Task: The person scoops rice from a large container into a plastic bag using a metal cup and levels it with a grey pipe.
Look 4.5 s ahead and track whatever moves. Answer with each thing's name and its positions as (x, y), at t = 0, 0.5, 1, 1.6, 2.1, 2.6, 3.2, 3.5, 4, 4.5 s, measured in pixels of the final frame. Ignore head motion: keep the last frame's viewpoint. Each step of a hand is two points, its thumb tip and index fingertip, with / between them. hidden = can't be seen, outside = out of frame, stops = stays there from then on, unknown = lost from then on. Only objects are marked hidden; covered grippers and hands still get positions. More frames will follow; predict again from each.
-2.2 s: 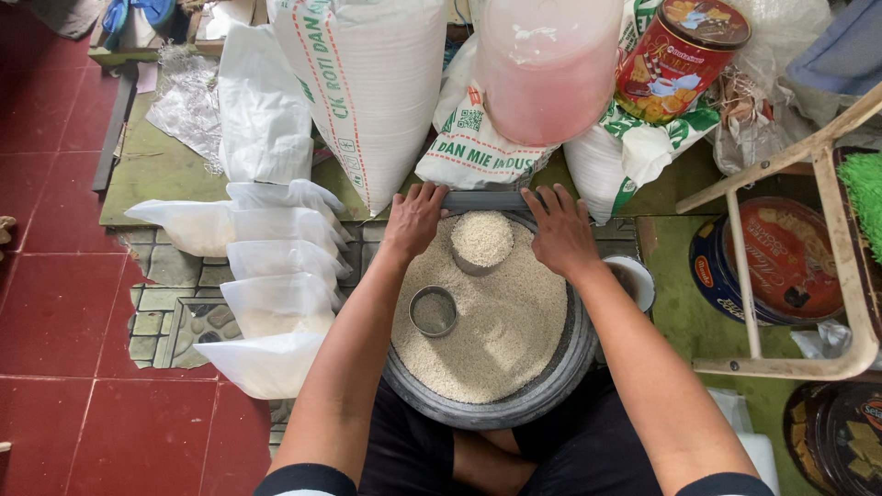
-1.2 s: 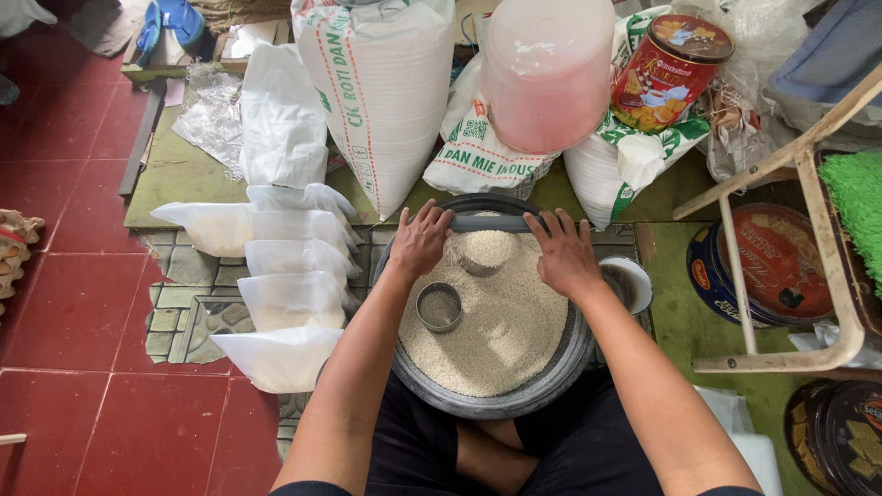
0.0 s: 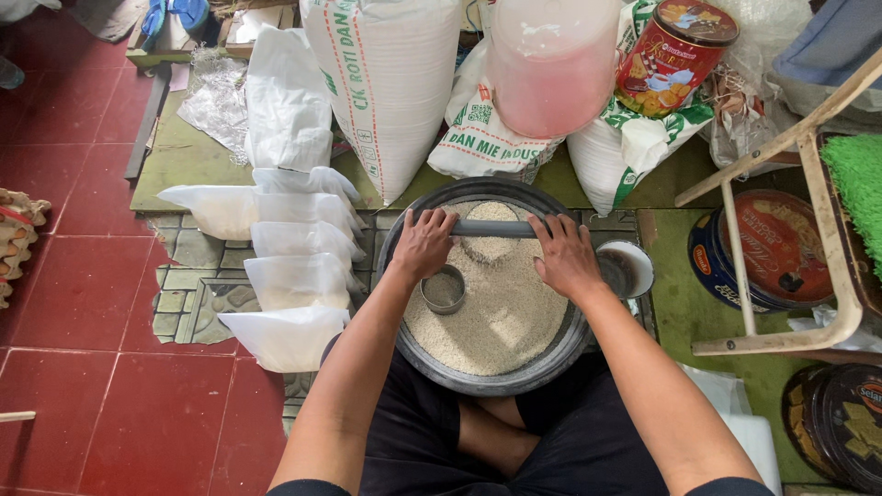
grey pipe: (493, 229) (494, 227) (492, 220) (492, 226) (490, 226) (491, 219) (491, 231) (487, 228) (299, 222) (310, 231)
left hand: (457, 242)/(453, 220) (469, 259)/(450, 222) (467, 248)/(450, 217) (464, 252)/(448, 221) (464, 259)/(444, 221) (464, 249)/(449, 215) (465, 247)/(444, 229) (455, 247)/(439, 225) (311, 255)/(297, 267) (319, 267)/(296, 269)
right hand: (537, 264)/(533, 219) (509, 263)/(534, 218) (515, 251)/(534, 214) (513, 256)/(536, 220) (515, 264)/(536, 220) (509, 256)/(538, 213) (511, 251)/(532, 226) (510, 255)/(533, 216) (521, 314)/(549, 277) (520, 318)/(545, 294)

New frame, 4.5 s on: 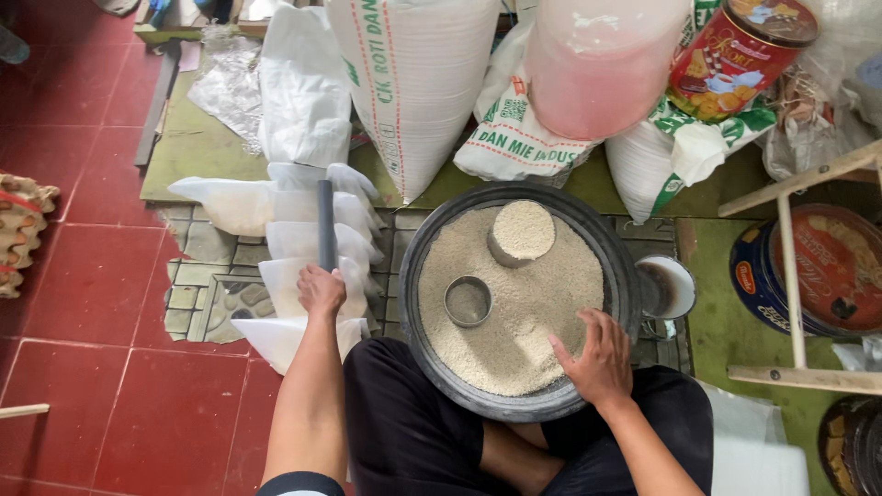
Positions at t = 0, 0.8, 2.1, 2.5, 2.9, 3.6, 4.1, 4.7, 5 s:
translucent plastic bag: hidden outside (828, 417) (693, 321) (604, 318) (577, 339) (578, 345) (643, 233) (628, 176)
left hand: (336, 269)/(311, 270) (672, 348)/(668, 334) (678, 392)/(697, 385) (525, 283)/(542, 300) (528, 282)/(530, 281) (545, 273)/(549, 281) (553, 301)/(549, 276) (493, 163)/(500, 175) (502, 217)/(503, 188)
right hand: (551, 341)/(579, 317) outside (791, 353)/(783, 342) (512, 341)/(541, 273) (531, 292)/(540, 264) (536, 315)/(551, 298) (565, 293)/(564, 301) (775, 186)/(763, 199) (653, 205)/(699, 155)

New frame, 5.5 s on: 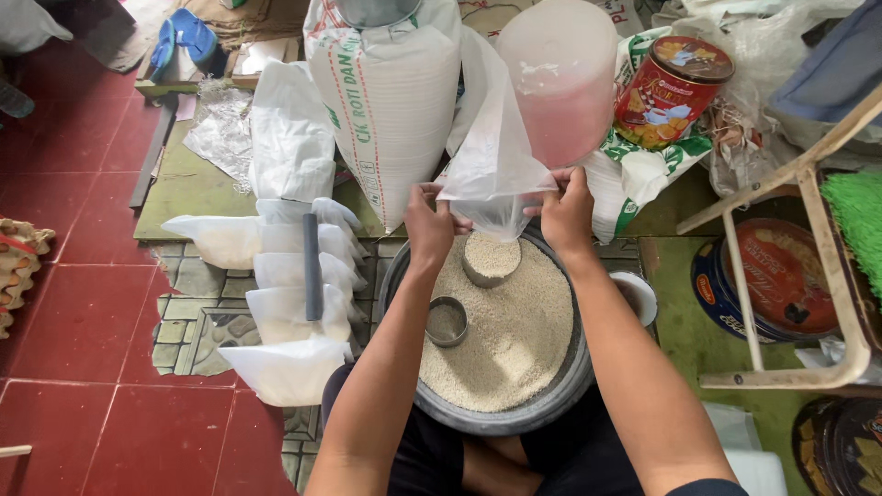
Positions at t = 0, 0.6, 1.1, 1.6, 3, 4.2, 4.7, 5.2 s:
large metal measuring cup: (491, 258) (491, 258) (491, 258) (491, 258) (491, 258) (522, 320) (514, 354) (518, 355)
translucent plastic bag: (492, 152) (496, 143) (498, 167) (515, 180) (501, 209) (530, 249) (534, 339) (533, 402)
left hand: (440, 194)/(440, 190) (470, 216)/(464, 211) (454, 252)/(458, 247) (450, 269)/(450, 269) (450, 253)/(450, 251) (532, 334)/(503, 291) (532, 330)/(509, 322) (531, 328)/(488, 301)
right hand: (552, 183)/(552, 178) (536, 207)/(534, 206) (534, 250)/(535, 242) (531, 277)/(532, 271) (527, 255)/(523, 257) (522, 324)/(541, 279) (510, 323)/(507, 328) (532, 328)/(541, 296)

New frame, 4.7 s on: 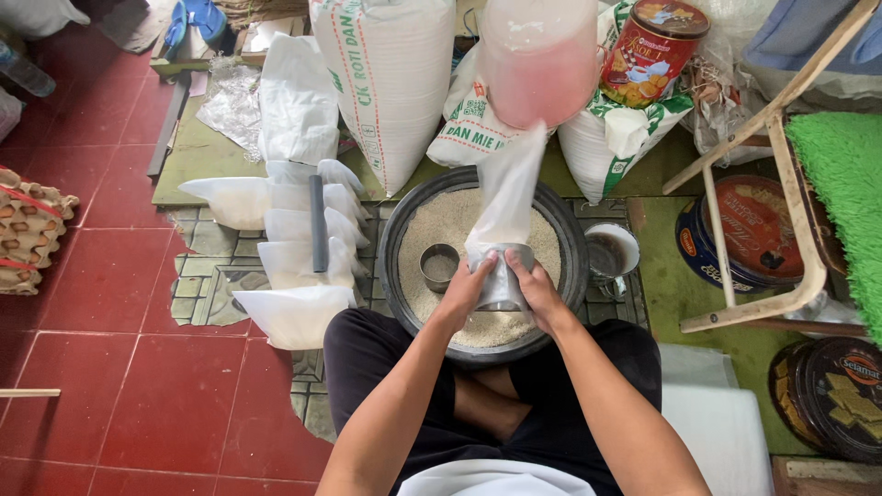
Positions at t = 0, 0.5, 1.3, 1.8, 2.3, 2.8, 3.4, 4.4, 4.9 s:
large metal measuring cup: (500, 276) (502, 267) (511, 221) (513, 226) (523, 228) (519, 196) (584, 151) (558, 162) (556, 167)
translucent plastic bag: (504, 214) (497, 231) (501, 272) (505, 279) (513, 281) (511, 242) stops
left hand: (515, 249)/(497, 253) (511, 237)/(477, 228) (478, 185)/(481, 204) (515, 271)/(500, 178) (522, 282)/(533, 179) (528, 235)/(510, 135) (489, 206)/(471, 164) (480, 184)/(472, 158) (489, 231)/(501, 179)
right hand: (495, 244)/(494, 255) (510, 232)/(523, 219) (530, 201)/(521, 222) (536, 207)/(526, 232) (545, 207)/(532, 227) (499, 249)/(569, 159) (562, 214)/(621, 92) (562, 188)/(530, 145) (561, 190)/(524, 148)

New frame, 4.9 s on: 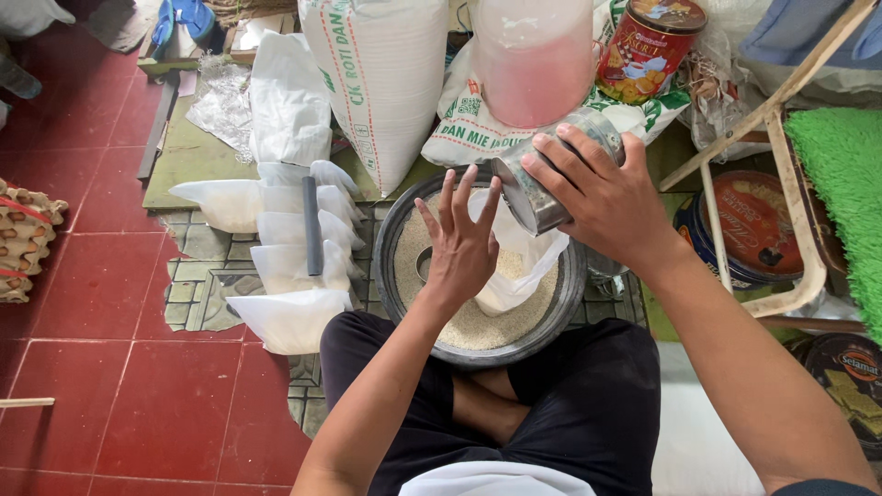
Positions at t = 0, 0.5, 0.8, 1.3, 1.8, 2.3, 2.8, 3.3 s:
large metal measuring cup: (557, 172) (560, 171) (555, 171) (547, 174) (546, 177) (542, 178) (540, 180) (630, 157)
left hand: (488, 236)/(500, 184) (494, 243)/(507, 212) (494, 247)/(508, 215) (494, 250)/(503, 221) (488, 238)/(501, 216) (481, 241)/(495, 215) (474, 237)/(493, 218) (470, 231)/(467, 199)
right hand: (562, 196)/(524, 155) (563, 196)/(524, 155) (559, 196)/(521, 160) (549, 202)/(515, 166) (549, 199)/(516, 168) (545, 201)/(510, 170) (541, 202)/(509, 174) (603, 198)/(679, 123)

